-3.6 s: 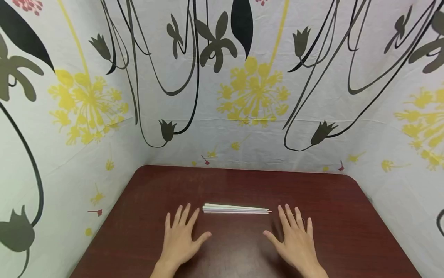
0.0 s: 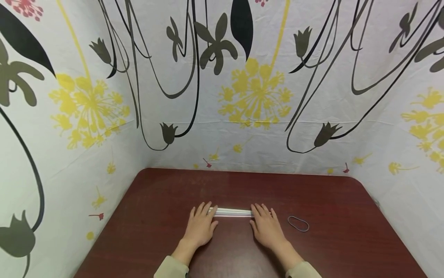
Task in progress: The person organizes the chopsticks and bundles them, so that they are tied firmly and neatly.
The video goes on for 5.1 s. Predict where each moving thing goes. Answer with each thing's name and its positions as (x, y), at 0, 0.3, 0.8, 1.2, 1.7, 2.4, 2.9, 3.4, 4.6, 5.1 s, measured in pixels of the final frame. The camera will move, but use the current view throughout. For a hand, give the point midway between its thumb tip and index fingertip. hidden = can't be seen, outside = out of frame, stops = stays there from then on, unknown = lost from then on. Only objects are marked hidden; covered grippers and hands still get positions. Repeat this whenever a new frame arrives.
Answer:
right hand: (255, 213) (256, 212) (254, 212) (254, 213) (253, 213) (256, 216) (254, 217) (255, 219) (250, 222) (262, 200)

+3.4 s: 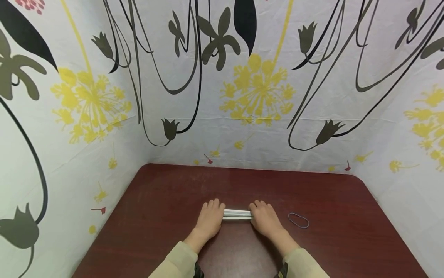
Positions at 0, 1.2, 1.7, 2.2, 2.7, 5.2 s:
bundle of pastel chopsticks: (238, 215) (236, 213) (235, 208) (236, 205) (234, 207) (231, 206)
left hand: (225, 214) (218, 214) (220, 206) (224, 201) (225, 200) (219, 196)
right hand: (255, 216) (251, 218) (263, 197) (269, 194) (270, 189) (279, 184)

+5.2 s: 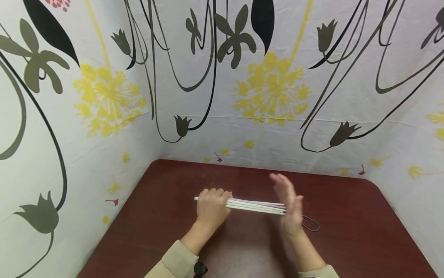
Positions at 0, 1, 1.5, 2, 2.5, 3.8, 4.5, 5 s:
bundle of pastel chopsticks: (241, 205) (234, 204) (231, 204) (232, 207) (235, 209) (234, 205) stops
blue rubber band: (311, 223) (305, 221) (302, 220) (297, 224) (275, 206) (264, 214) (270, 213) (265, 214)
left hand: (229, 194) (221, 195) (220, 194) (220, 198) stops
right hand: (292, 185) (292, 195) (310, 215) (302, 222) (282, 208) (253, 227) (270, 218) (266, 219)

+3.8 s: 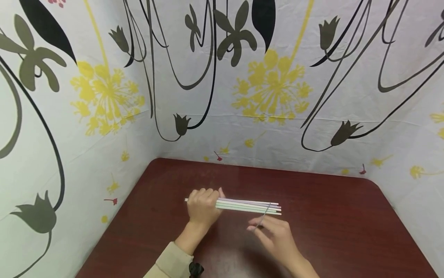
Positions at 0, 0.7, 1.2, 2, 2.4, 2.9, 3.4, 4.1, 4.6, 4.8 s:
blue rubber band: (264, 215) (270, 214) (265, 215) (268, 220) (267, 217) (265, 213) (262, 203) (258, 211) (255, 210) (254, 211)
right hand: (253, 228) (270, 219) (266, 220) (280, 218) (264, 218) (265, 221) (272, 223) (262, 230) (247, 226) (249, 228)

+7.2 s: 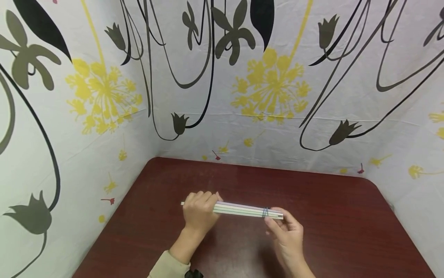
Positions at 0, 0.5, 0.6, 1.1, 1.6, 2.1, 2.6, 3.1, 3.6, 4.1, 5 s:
bundle of pastel chopsticks: (233, 208) (230, 206) (231, 208) (233, 209) (236, 208) (244, 214) (245, 215) (241, 212) (248, 219) (247, 218) hidden
blue rubber band: (266, 212) (263, 210) (264, 213) (260, 213) (259, 212) (255, 212) (252, 212) (249, 213) hidden hidden hidden
left hand: (217, 200) (216, 198) (216, 198) (219, 199) (221, 200) (228, 203) (230, 203) (225, 203) (233, 206) (232, 206) unknown
right hand: (273, 214) (275, 209) (270, 213) (267, 217) (266, 214) (257, 218) (254, 218) (256, 216) (242, 218) (243, 219) unknown

